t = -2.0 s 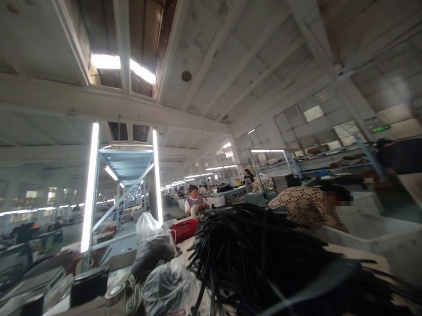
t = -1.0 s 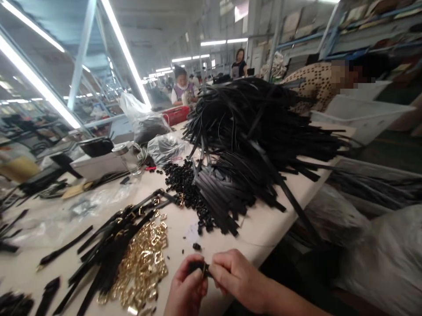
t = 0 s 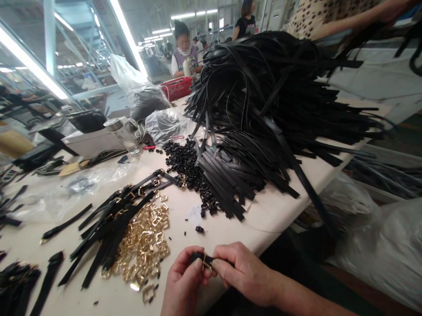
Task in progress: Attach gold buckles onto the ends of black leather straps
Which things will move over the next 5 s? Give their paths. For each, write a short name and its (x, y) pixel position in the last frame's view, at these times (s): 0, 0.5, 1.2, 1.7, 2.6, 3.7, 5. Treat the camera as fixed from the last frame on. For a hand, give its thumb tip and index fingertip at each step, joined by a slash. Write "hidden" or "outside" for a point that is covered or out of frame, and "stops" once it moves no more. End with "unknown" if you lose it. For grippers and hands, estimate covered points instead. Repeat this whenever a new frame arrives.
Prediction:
black leather strap: (207, 260) (211, 263) (212, 262) (210, 255) (215, 260) (211, 282) (219, 283)
gold buckle: (204, 261) (205, 263) (202, 262) (204, 254) (209, 258) (216, 279) (223, 277)
left hand: (203, 257)/(202, 252) (202, 260)/(197, 254) (206, 259)/(199, 249) (206, 255)/(199, 246) (208, 255)/(203, 252) (213, 281)/(213, 268) (224, 305)/(218, 281)
right hand: (213, 263)/(215, 280) (221, 268)/(226, 283) (220, 263)/(221, 277) (218, 257)/(219, 271) (224, 268)/(227, 274) (222, 286)/(223, 297) (230, 286)/(242, 294)

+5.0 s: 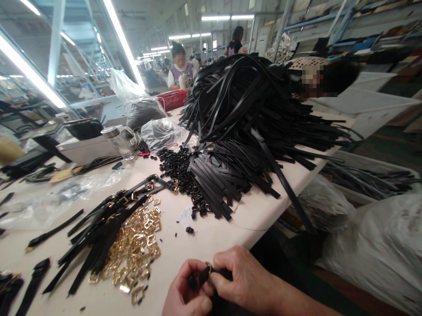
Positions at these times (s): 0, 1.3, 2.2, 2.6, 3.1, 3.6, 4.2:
black leather strap: (206, 276) (205, 271) (205, 272) (203, 267) (201, 265) (205, 261) (201, 262)
gold buckle: (210, 270) (210, 270) (209, 268) (199, 262) (207, 266) (210, 261) (207, 261)
left hand: (209, 292)/(206, 275) (208, 265)/(205, 274) (202, 266)/(206, 268) (196, 260)/(197, 262) (200, 261)/(203, 261) (205, 260)/(199, 264) (201, 258)/(200, 265)
right hand: (216, 280)/(226, 285) (215, 273)/(224, 281) (213, 274)/(224, 283) (214, 270)/(220, 280) (213, 269)/(213, 277) (211, 265)/(219, 272) (209, 264)/(218, 274)

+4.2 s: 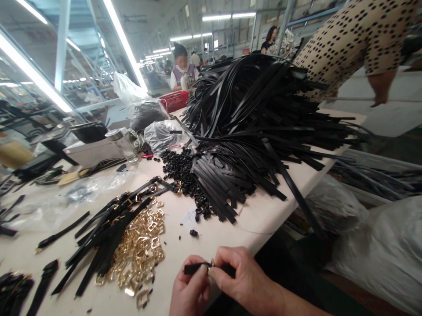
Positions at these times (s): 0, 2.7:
black leather strap: (205, 268) (203, 286)
gold buckle: (211, 266) (212, 282)
left hand: (205, 264)/(204, 270) (209, 285)/(209, 282)
right hand: (213, 270)/(223, 280) (211, 285)/(220, 293)

